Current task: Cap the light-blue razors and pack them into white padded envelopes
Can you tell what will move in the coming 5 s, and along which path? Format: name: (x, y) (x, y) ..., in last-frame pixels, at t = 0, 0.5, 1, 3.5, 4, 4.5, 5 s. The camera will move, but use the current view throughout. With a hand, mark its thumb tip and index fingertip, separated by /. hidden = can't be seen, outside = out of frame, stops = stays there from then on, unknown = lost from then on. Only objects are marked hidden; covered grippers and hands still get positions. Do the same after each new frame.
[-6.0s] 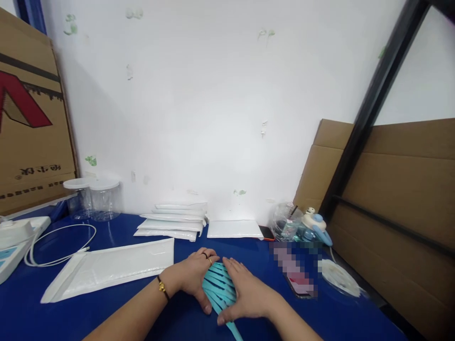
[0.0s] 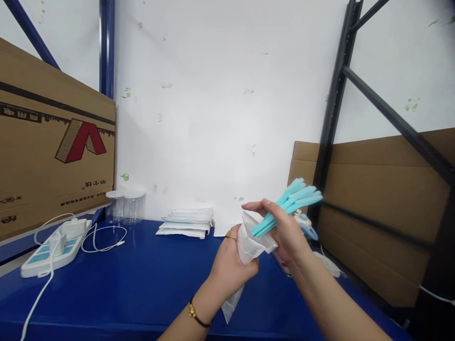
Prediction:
white padded envelope: (243, 260) (232, 264) (229, 258) (236, 227) stops
bunch of light-blue razors: (286, 207) (245, 213) hidden hidden hidden hidden hidden
white padded envelope: (191, 210) (191, 210) (191, 210) (187, 201) (204, 236) (201, 236) (181, 224)
bunch of light-blue razors: hidden hidden hidden hidden hidden (227, 257) (216, 255)
left hand: (255, 259)/(251, 229) (242, 247)/(235, 224) (242, 250)/(219, 218) (185, 244)/(192, 249) (193, 217)/(193, 217) (189, 214)/(189, 210) (177, 199)/(176, 195)
right hand: (264, 199)/(249, 208) (225, 218)/(224, 214) (231, 217)/(230, 204) (210, 195)/(208, 196) (236, 257)/(225, 253) (217, 272)/(220, 244) (217, 265)/(218, 251)

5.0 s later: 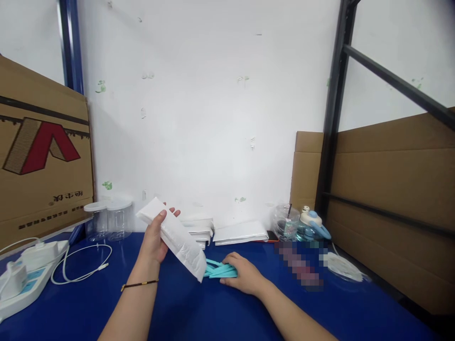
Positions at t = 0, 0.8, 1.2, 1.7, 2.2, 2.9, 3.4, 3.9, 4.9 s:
white padded envelope: (174, 239) (124, 279) (129, 277) stops
bunch of light-blue razors: (219, 270) (216, 274) (225, 274) (228, 287) stops
light-blue razor: hidden hidden hidden (229, 274) (216, 256) (222, 257) (222, 257) hidden hidden
left hand: (166, 209)/(166, 204) (188, 264)/(184, 234) (227, 290)/(224, 262) (227, 282)/(234, 274) (212, 257)/(213, 260) (218, 265)/(216, 267) (219, 264)/(217, 261) (212, 260)/(212, 263) (203, 255)/(203, 261)
right hand: (222, 284)/(221, 265) (237, 249)/(234, 245) (245, 243)/(234, 249) (245, 276)/(239, 270) (247, 259)/(246, 260) (227, 268)/(229, 272) (243, 266)/(243, 264) (241, 267)/(245, 267) (248, 263)/(251, 262)

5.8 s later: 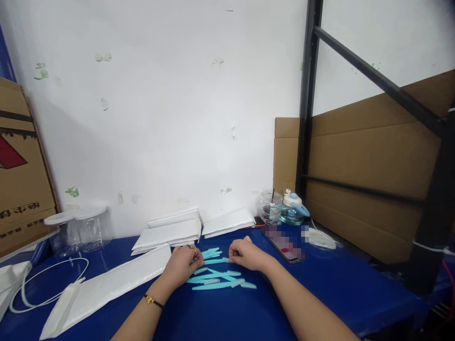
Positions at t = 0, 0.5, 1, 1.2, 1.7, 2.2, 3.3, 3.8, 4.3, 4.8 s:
light-blue razor: hidden (194, 273) (194, 261) (195, 260) (207, 257) (203, 257) hidden hidden hidden hidden
light-blue razor: hidden hidden hidden hidden hidden (223, 277) (223, 277) (224, 277) (210, 266) (200, 262)
left hand: (202, 261)/(201, 264) (191, 271)/(190, 271) (194, 270)/(190, 272) (197, 264)/(192, 266) (207, 261)/(203, 262) (199, 261)/(196, 262) (203, 262)/(201, 265) (209, 273)/(205, 268) (213, 267)/(212, 269) (193, 259)/(192, 253)

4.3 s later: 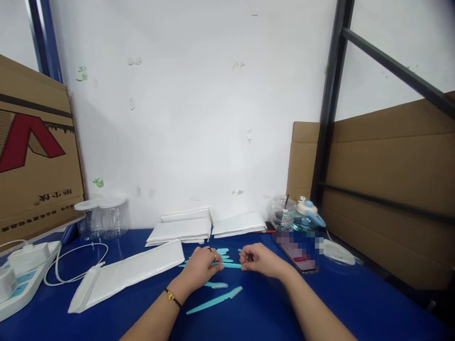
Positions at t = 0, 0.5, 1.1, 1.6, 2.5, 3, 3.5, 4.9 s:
light-blue razor: (220, 265) (210, 259) hidden hidden hidden hidden hidden hidden
light-blue razor: (210, 284) (210, 284) (216, 260) hidden hidden hidden hidden hidden
light-blue razor: (215, 301) (215, 301) (215, 301) (220, 293) (217, 250) hidden hidden hidden
clear razor cap: hidden hidden hidden hidden (242, 249) (237, 246) (236, 248) (243, 282)
left hand: (223, 266)/(222, 268) (204, 256)/(204, 250) (211, 264)/(209, 265) (221, 307)/(219, 295) (218, 252)/(216, 264) (221, 256)/(221, 275) (222, 255)/(221, 275) (213, 263)/(213, 270)
right hand: (243, 269)/(243, 267) (247, 256)/(247, 253) (233, 260)/(240, 268) (243, 278)/(243, 272) (243, 249)/(239, 249) (240, 248)/(237, 244) (240, 250)/(237, 246) (253, 270)/(250, 268)

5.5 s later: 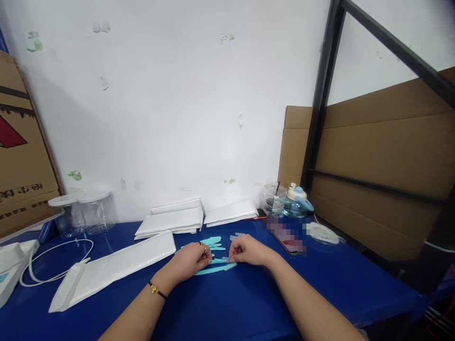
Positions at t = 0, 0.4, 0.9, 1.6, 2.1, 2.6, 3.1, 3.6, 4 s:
light-blue razor: hidden hidden (199, 257) (210, 258) stops
left hand: (211, 259)/(209, 264) (211, 261)/(211, 262) (194, 257)/(195, 259) (206, 256)/(204, 263) (206, 260)/(206, 265) (206, 258)/(205, 264) (204, 253)/(207, 249) (203, 252)/(204, 253) (206, 239)/(206, 246)
right hand: (231, 263)/(230, 262) (234, 255)/(231, 256) (243, 248)/(240, 249) (228, 256)/(227, 258) (227, 258)/(224, 260) (229, 259)/(227, 261) (238, 242)/(234, 244) (239, 246)/(237, 250) (236, 246)/(234, 247)

